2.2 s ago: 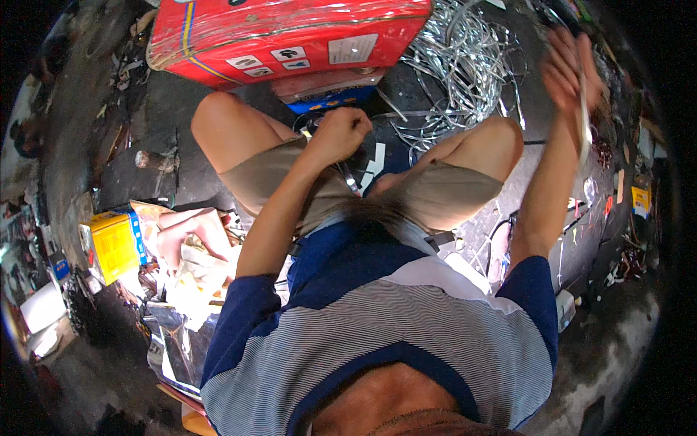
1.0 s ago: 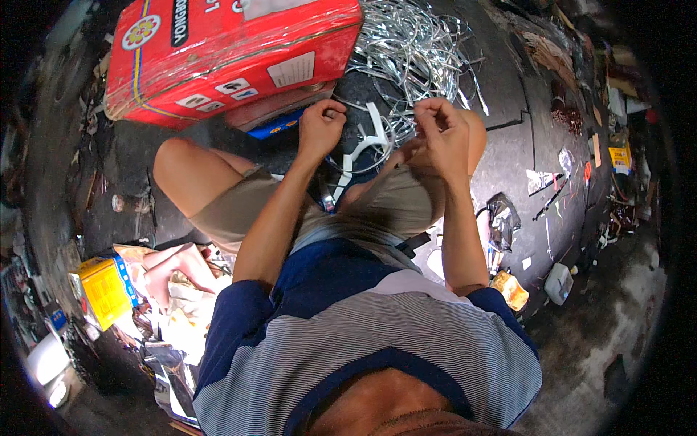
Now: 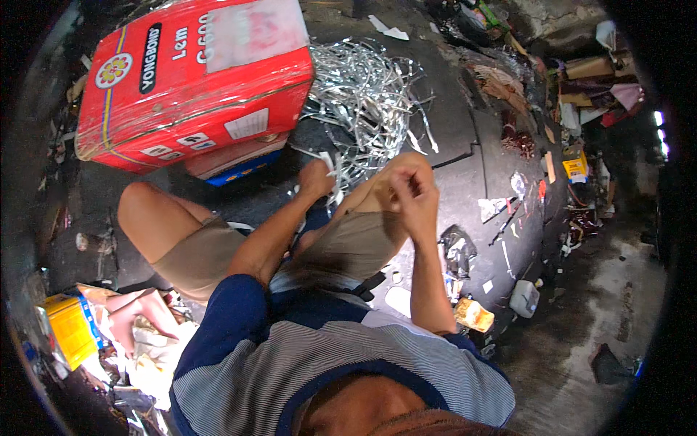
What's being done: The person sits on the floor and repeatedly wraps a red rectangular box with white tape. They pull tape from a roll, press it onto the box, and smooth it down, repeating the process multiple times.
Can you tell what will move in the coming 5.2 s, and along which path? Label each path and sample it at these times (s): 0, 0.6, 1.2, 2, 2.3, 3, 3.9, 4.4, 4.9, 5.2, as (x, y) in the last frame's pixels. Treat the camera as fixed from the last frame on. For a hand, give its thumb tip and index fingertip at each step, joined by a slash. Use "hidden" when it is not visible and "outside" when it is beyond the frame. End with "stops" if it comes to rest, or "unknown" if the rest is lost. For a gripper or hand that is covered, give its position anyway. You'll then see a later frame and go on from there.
white strip with silver backing: (329, 169) (320, 104) (145, 59) (129, 51) (120, 56) (130, 55) (153, 36) (181, 32) (309, 66) (311, 76)
left hand: (331, 179)/(326, 172) (284, 117)/(289, 86) (73, 90)/(71, 73) (282, 39)/(280, 33) (288, 41)/(283, 32) (285, 37)/(278, 35) (305, 28)/(300, 30) (300, 33)/(299, 31) stops
right hand: (393, 177)/(395, 175) (344, 123)/(339, 124) (286, 41)/(285, 34) (305, 38)/(307, 28) (306, 36)/(302, 28) (303, 36)/(311, 28) (327, 27)/(321, 44) (310, 23)/(310, 26) (308, 115)/(307, 118) (312, 126)/(316, 129)

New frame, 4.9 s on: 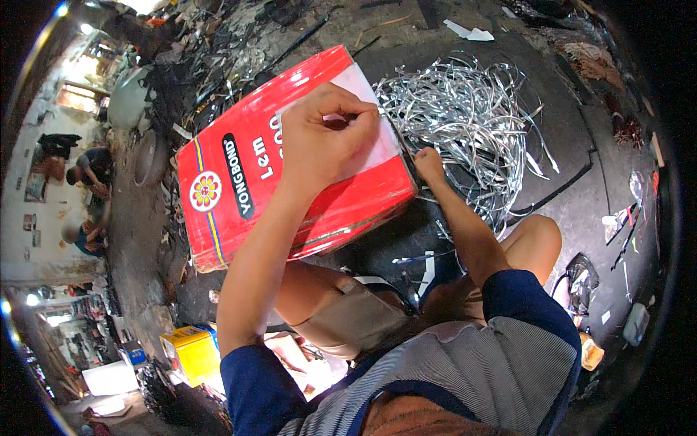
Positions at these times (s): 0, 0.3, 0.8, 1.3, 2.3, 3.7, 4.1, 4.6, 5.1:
white strip with silver backing: (399, 136) (404, 140) (401, 136) (423, 143) hidden hidden hidden hidden hidden
white strip with silver backing: (428, 272) (428, 272) (428, 272) (428, 272) (428, 272) (276, 241) (248, 170) (265, 164) (261, 166)
left hand: (368, 114)/(368, 110) (370, 114)/(371, 109) (362, 122)/(371, 111) (373, 142)/(382, 116) (377, 137)/(376, 94) (225, 292)/(228, 291) (306, 135)/(287, 109) (352, 128)/(345, 122) (352, 132)/(347, 125)
right hand: (418, 154)/(418, 156) (425, 162)/(430, 162) (430, 164)/(435, 161) (457, 163)/(457, 164) (423, 225)/(425, 220) (460, 74)/(451, 66) (349, 116)/(352, 95) (367, 124)/(370, 110) (368, 129)/(371, 116)

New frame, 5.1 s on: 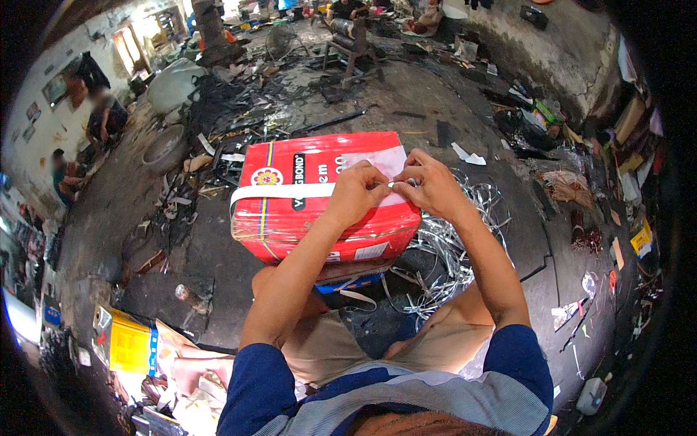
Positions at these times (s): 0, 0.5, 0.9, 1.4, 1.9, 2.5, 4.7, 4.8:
white strip with silver backing: (305, 191) (305, 193) (305, 193) (304, 195) (303, 198) (398, 211) hidden hidden
left hand: (386, 188)/(384, 183) (382, 182)/(380, 182) (396, 180)/(392, 178) (405, 178)/(403, 177) (401, 180)/(400, 178) (396, 181)/(397, 178) (406, 198)/(411, 167) (408, 199)/(414, 172)
right hand: (400, 187)/(402, 181) (394, 181)/(402, 177) (404, 171)/(413, 181) (424, 168)/(415, 187) (406, 169)/(403, 172) (395, 245)/(397, 248) (353, 312)/(359, 308) (350, 295)/(354, 292)

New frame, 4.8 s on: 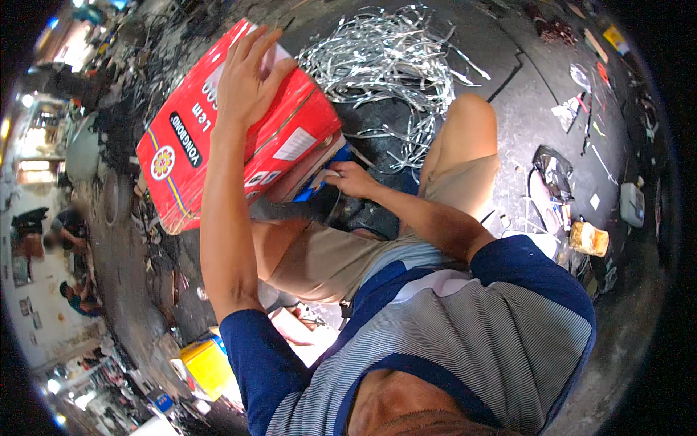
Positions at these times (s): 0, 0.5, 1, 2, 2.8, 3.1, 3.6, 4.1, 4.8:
white strip with silver backing: (329, 175) (308, 164) (182, 152) (177, 159) (189, 148) (187, 148) (189, 150) (192, 147) (196, 144)
left hand: (292, 66)/(279, 36) (300, 179)/(292, 174) (141, 196)/(133, 188) (275, 67)/(270, 63) (272, 61)/(270, 61) (272, 53)/(271, 54) (282, 45)/(280, 46) (280, 47)/(280, 46) (276, 53)/(275, 50)
right hand: (328, 185)/(331, 179) (332, 160)/(336, 142) (260, 66)/(269, 69) (282, 57)/(278, 51) (287, 45)/(284, 33) (279, 35)/(297, 34) (289, 27)/(305, 37) (298, 31)/(303, 46) (293, 44)/(295, 51)

